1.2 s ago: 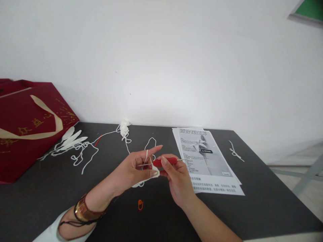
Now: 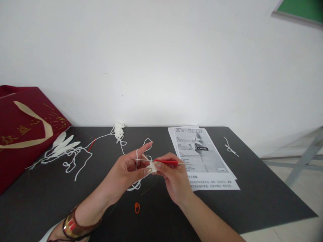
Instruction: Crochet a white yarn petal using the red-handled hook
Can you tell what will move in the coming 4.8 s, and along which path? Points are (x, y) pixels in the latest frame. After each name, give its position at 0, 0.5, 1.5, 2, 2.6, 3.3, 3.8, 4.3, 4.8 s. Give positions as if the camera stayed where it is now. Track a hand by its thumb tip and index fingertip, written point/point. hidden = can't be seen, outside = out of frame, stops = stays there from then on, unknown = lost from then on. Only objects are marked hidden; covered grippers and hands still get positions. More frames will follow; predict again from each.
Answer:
red-handled crochet hook: (166, 162) (167, 156) (166, 162) (170, 166) (174, 166) (171, 191) (168, 183) (158, 180) (165, 185)
white crocheted yarn petal: (149, 170) (146, 174) (137, 179) (135, 195) (134, 194) (139, 182) (140, 171) (137, 173) (140, 165)
left hand: (153, 167)/(153, 143) (153, 172)/(154, 148) (146, 173)/(150, 145) (146, 190)/(157, 159) (147, 188)/(157, 157) (148, 175)/(150, 152) (148, 163)/(142, 140) (146, 165)/(143, 141) (148, 161)/(134, 132)
right hand: (155, 163)/(158, 162) (164, 155)/(163, 153) (163, 163)/(160, 160) (172, 160)/(168, 168) (175, 164)/(169, 169) (159, 191)/(153, 190) (159, 180)/(151, 176) (157, 187)/(148, 181) (160, 182)/(150, 175)

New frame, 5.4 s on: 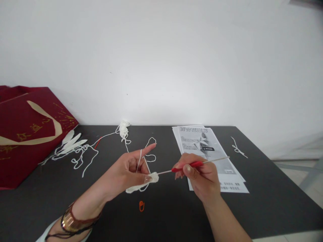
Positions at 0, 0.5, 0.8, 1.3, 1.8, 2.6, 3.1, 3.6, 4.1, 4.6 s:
red-handled crochet hook: (187, 167) (172, 158) (172, 158) (170, 163) (163, 179) (180, 166) (182, 171) (168, 160) (171, 166) (164, 179)
white crocheted yarn petal: (144, 182) (146, 175) (151, 164) (149, 169) (140, 173) (137, 179) (136, 188) (148, 173) (149, 166) (145, 171)
left hand: (155, 177)/(155, 145) (155, 167)/(152, 140) (155, 162)/(153, 139) (157, 164)/(150, 138) (151, 169)/(155, 143) (144, 179)/(157, 150) (139, 191)/(160, 161) (155, 173)/(159, 148) (155, 165)/(156, 150) (155, 163)/(150, 140)
right hand: (183, 166)/(177, 169) (172, 153)/(166, 156) (169, 154)/(166, 156) (166, 160)/(162, 159) (162, 181)/(151, 175) (176, 168)/(172, 167) (179, 174)/(175, 174) (169, 154)/(164, 157) (166, 164)/(162, 161) (163, 179)/(153, 171)

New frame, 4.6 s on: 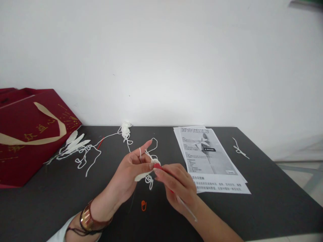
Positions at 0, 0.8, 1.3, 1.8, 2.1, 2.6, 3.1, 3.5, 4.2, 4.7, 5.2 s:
red-handled crochet hook: (167, 179) (183, 165) (185, 168) (173, 162) (167, 161) (169, 158) (172, 158) (176, 161) (173, 173) (173, 165) (180, 166)
white crocheted yarn petal: (147, 171) (142, 179) (139, 189) (149, 185) (153, 173) (156, 170) (157, 170) (155, 167) (150, 172) (151, 190) (151, 197)
left hand: (157, 163)/(152, 140) (147, 181)/(159, 151) (140, 194)/(161, 164) (154, 189)/(163, 163) (159, 174)/(162, 152) (161, 169)/(162, 148) (161, 170)/(159, 147) (161, 169)/(158, 146) (156, 172)/(157, 142) (155, 192)/(164, 157) (153, 202)/(167, 164)
right hand: (165, 179)/(155, 171) (181, 165)/(177, 165) (183, 169)/(180, 170) (174, 155)/(171, 159) (168, 155)/(163, 158) (171, 152)/(165, 155) (173, 151)/(167, 156) (172, 158)/(167, 159) (168, 172)/(165, 167) (175, 157)/(171, 167) (181, 161)/(178, 170)

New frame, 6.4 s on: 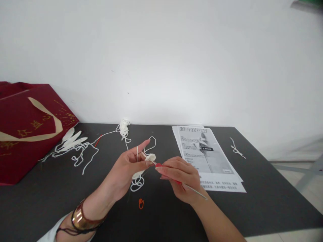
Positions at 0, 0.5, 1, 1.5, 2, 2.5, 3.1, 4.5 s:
red-handled crochet hook: (169, 175) (165, 178) (168, 181) (173, 180) (185, 164) (171, 156) (171, 156) (163, 178)
white crocheted yarn petal: (145, 165) (149, 160) (151, 161) (150, 165) (151, 175) (152, 166) (152, 163) (151, 160)
left hand: (154, 161)/(150, 140) (154, 158)/(146, 137) (157, 161)/(157, 149) (154, 167)/(148, 170) (154, 180)/(160, 173) (157, 171)/(161, 151) (154, 162)/(158, 146) (157, 155)/(148, 137)
right hand: (166, 173)/(157, 171) (165, 183)/(153, 172) (163, 179)/(154, 172) (166, 179)/(160, 176) (183, 162)/(176, 167) (172, 149)/(166, 154) (171, 149)/(166, 154) (161, 180)/(154, 168)

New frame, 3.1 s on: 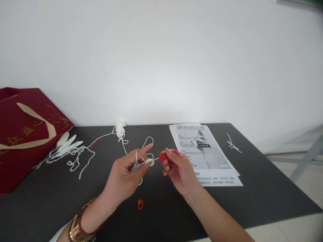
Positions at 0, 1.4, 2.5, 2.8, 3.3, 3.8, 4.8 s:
red-handled crochet hook: (167, 155) (159, 178) (177, 163) (178, 165) (170, 156) (169, 156) (167, 175)
white crocheted yarn petal: (148, 163) (147, 160) (138, 174) (137, 179) (142, 171) (148, 162) (149, 163)
left hand: (150, 163)/(153, 146) (153, 156)/(144, 137) (141, 175)/(153, 147) (138, 183)/(156, 154) (149, 171)/(150, 173) (153, 161)/(151, 142) (154, 163)/(152, 139)
right hand: (167, 149)/(162, 154) (158, 180)/(149, 168) (174, 163)/(170, 163) (178, 166)/(173, 167) (172, 150)/(168, 153) (168, 153)/(163, 153) (164, 175)/(157, 169)

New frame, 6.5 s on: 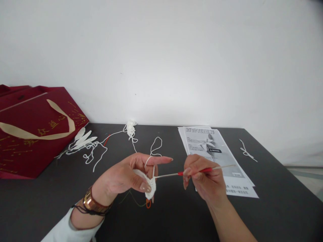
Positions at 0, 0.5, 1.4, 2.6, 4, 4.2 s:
red-handled crochet hook: (196, 171) (192, 169) (176, 160) (185, 160) (177, 163) (179, 161)
white crocheted yarn petal: (148, 186) (146, 193) (163, 170) (169, 178) (158, 172) (161, 167)
left hand: (149, 191)/(169, 163) (146, 203)/(169, 175) (168, 170)/(171, 152) unknown
right hand: (195, 172)/(191, 173) (194, 169)/(189, 171) (176, 155)/(171, 156) (180, 167)/(175, 161) (165, 165)/(169, 162) (167, 162)/(171, 160)

